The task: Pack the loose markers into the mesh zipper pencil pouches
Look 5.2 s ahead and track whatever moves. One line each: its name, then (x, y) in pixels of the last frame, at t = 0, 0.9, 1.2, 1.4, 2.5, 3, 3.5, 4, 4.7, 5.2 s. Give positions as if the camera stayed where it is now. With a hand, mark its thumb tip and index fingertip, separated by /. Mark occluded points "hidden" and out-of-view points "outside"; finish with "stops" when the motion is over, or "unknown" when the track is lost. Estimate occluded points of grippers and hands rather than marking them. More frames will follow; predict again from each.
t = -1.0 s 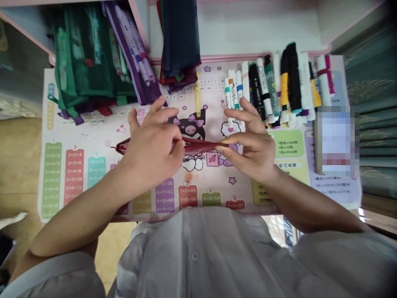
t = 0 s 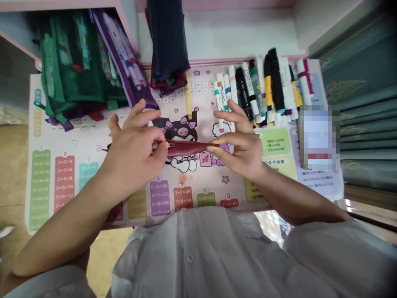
red mesh zipper pouch: (173, 148) (170, 149) (169, 149) (168, 149) (167, 149) (166, 149) stops
left hand: (163, 142)/(162, 152) (158, 142)/(157, 153) (156, 142)/(156, 152) (155, 142)/(155, 152) (148, 144)/(149, 153) (145, 142)/(144, 152) (143, 143)/(141, 152) (138, 142)/(137, 151) (130, 141)/(130, 150) (125, 140)/(124, 148)

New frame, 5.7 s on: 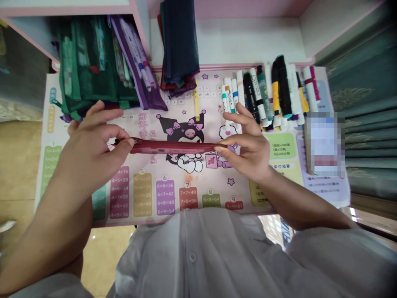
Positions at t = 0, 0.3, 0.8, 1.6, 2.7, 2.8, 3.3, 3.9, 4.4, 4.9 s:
red mesh zipper pouch: (172, 147) (171, 148) (169, 147) (163, 146) (179, 171) (186, 178) (61, 167) (48, 190) (73, 154) (54, 172)
left hand: (132, 137)/(129, 144) (128, 137)/(124, 143) (122, 141)/(117, 142) (112, 138)/(110, 142) (145, 153)/(148, 147) (148, 153)/(150, 155) (66, 159)/(84, 165) (63, 159)/(58, 167) (80, 139)/(69, 144) (134, 75)/(128, 88)

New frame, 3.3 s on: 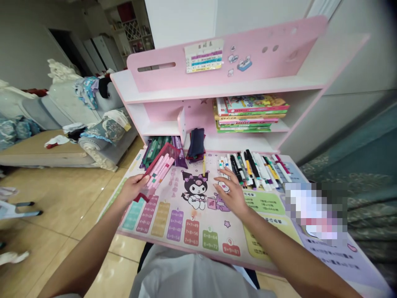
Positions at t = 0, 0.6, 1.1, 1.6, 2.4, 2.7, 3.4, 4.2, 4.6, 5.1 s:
red mesh zipper pouch: (158, 171) (150, 178) (151, 174) (155, 173) stops
navy mesh zipper pouch: (197, 142) (197, 142) (197, 142) (197, 142) (203, 142) (201, 141) (223, 196) (213, 193) stops
left hand: (150, 175)/(148, 183) (145, 177)/(138, 182) (147, 174)/(141, 175) (180, 152)/(176, 156) (196, 153)/(189, 148) (194, 149)/(190, 148) (194, 194)/(196, 194) (192, 193)/(188, 193) stops
right hand: (216, 184)/(215, 180) (173, 184)/(169, 171) (167, 183)/(165, 175) (194, 189)/(191, 184) (207, 191)/(205, 187) (226, 193)/(224, 188) (206, 198)/(208, 198) (193, 194)/(198, 194) (185, 189)/(190, 193) (185, 189)/(187, 191)

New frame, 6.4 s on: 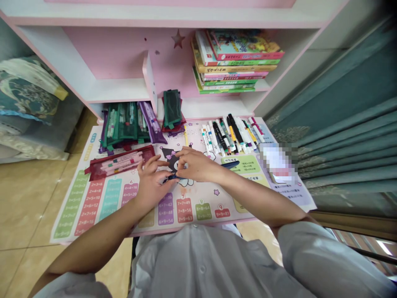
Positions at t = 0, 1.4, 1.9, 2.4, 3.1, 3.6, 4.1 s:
right hand: (179, 174)/(179, 177) (181, 174)/(183, 177) (183, 172)/(185, 176) (186, 171)/(187, 175) (188, 171)/(190, 173) (191, 170)/(193, 172) (193, 169)/(195, 172)

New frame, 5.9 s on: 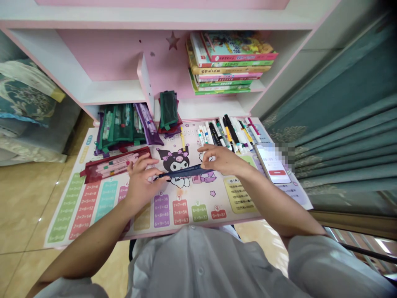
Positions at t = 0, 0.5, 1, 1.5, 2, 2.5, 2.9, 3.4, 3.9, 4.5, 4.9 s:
right hand: (201, 165)/(204, 168) (205, 164)/(208, 166) (207, 163)/(209, 166) (211, 161)/(214, 165) (215, 160)/(218, 164) (217, 159)/(220, 163) (219, 158)/(222, 162) (222, 157)/(225, 160) (225, 156)/(229, 160) stops

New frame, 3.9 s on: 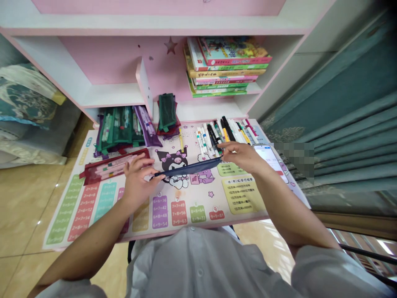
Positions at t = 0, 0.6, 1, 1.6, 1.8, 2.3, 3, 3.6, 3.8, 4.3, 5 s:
navy mesh zipper pouch: (190, 169) (191, 169) (191, 172) (177, 189) (177, 179) (191, 183) (183, 177) stops
left hand: (161, 173)/(157, 177) (162, 174)/(157, 178) (165, 183)/(158, 185) (181, 182)/(172, 184) (176, 172)/(172, 180) (185, 172)/(181, 182) (179, 168)/(173, 177) (179, 168)/(172, 176) stops
right hand: (222, 157)/(226, 160) (226, 157)/(230, 160) (225, 158)/(228, 161) (208, 158)/(210, 162) (196, 158)/(203, 163) (194, 170)/(197, 173) (236, 148)/(241, 146) (234, 146)/(242, 144) (233, 146)/(242, 144) (232, 142)/(236, 142) (235, 141)/(233, 143)

